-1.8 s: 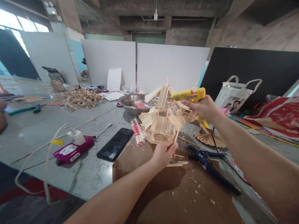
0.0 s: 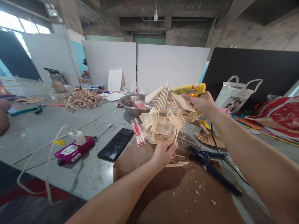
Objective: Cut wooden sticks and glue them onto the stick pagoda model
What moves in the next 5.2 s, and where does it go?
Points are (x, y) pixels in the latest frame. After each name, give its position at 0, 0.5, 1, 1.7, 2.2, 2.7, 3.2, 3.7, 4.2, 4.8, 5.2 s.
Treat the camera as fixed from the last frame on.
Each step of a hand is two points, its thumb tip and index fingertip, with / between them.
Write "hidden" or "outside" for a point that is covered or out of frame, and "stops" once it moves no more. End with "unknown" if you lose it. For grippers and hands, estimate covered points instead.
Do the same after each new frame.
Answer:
yellow hot glue gun: (192, 90) (220, 117) (217, 138) (227, 142) stops
short wooden stick: (177, 136) (172, 125) (169, 104) (168, 100) (168, 100) stops
left hand: (177, 144)/(177, 153) (173, 138)/(174, 146) (171, 118)/(172, 123) (170, 108)/(172, 114) (169, 108)/(170, 113) (169, 108)/(170, 113) (169, 108)/(170, 113) (169, 109)/(170, 113) (169, 109)/(169, 113) (170, 109)/(166, 114) (170, 109)/(166, 114)
right hand: (184, 95)/(184, 96) (215, 117)/(221, 123) (219, 134)/(227, 136) (210, 139)/(209, 139) (209, 139)/(208, 140) (209, 139)/(208, 140) (208, 138)/(207, 138) (186, 112)/(179, 105) (174, 110)/(168, 101) stops

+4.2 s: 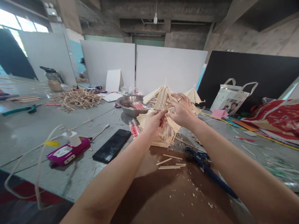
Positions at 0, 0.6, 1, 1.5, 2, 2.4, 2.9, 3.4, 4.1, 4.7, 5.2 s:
long wooden stick: (185, 143) (185, 143) (185, 143) (185, 143) (185, 143) (185, 143) (185, 143) (185, 143) (186, 141) (192, 146) (172, 126)
left hand: (167, 110)/(166, 114) (167, 111)/(164, 116) (167, 110)/(164, 116) (167, 110)/(163, 116) (175, 117)/(172, 121) (186, 129)/(184, 136) (174, 159)/(173, 158) (175, 155)/(170, 159) (175, 156)/(172, 159) (181, 154)/(180, 152) (171, 139)/(173, 142)
right hand: (171, 111)/(166, 103) (171, 112)/(166, 102) (170, 111)/(166, 102) (172, 112)/(167, 102) (194, 121)/(187, 111) (211, 149)/(205, 144) (203, 163)/(201, 163) (206, 156)/(203, 155) (194, 145)/(190, 144) (196, 149)/(192, 149) (196, 151)/(193, 146)

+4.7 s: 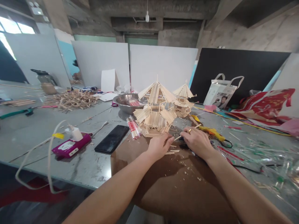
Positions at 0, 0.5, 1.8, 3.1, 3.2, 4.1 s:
long wooden stick: (183, 134) (164, 118) (158, 108) (157, 104) stops
left hand: (173, 140)/(173, 140) (163, 128)/(166, 131) (158, 117)/(160, 114) (160, 107)/(161, 110) (160, 106)/(162, 109) (157, 107)/(160, 110)
right hand: (186, 136)/(183, 137) (186, 137)/(183, 133) (179, 130)/(177, 129) (158, 103)/(156, 105) (157, 103)/(157, 106) (164, 109)/(162, 111)

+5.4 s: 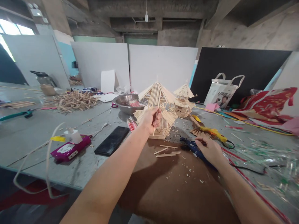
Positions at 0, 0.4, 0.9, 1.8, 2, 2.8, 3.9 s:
blue cutting pliers: (193, 147) (196, 147) (199, 133) (204, 135) (209, 135) (189, 141) (187, 143)
long wooden stick: (157, 110) (175, 120) (179, 123) (184, 131) (185, 131) (188, 131) (189, 133)
left hand: (158, 108)/(160, 112) (172, 126)/(171, 134) (174, 132)/(172, 141) (181, 139)/(179, 148) unknown
right hand: (196, 142)/(195, 142) (199, 156)/(202, 153) (201, 142)/(204, 141) (196, 151)/(189, 147) (199, 147)/(193, 141) (193, 152)/(190, 138) (191, 153)/(188, 140)

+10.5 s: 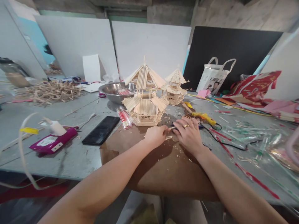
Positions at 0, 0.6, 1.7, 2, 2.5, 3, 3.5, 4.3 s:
long wooden stick: (173, 128) (170, 131) (178, 127) (177, 124) (147, 85) (146, 83) (145, 81) (146, 80)
left hand: (169, 130)/(165, 134) (168, 132)/(165, 134) (173, 131)/(172, 134) (172, 128)/(169, 133) (150, 92)/(149, 95) (147, 89)/(147, 92) stops
right hand: (176, 130)/(175, 125) (177, 130)/(177, 134) (183, 124)/(182, 123) (185, 123)/(184, 121) (178, 130)/(176, 129) (175, 132)/(174, 132) (175, 133)/(173, 133) (186, 124)/(185, 124)

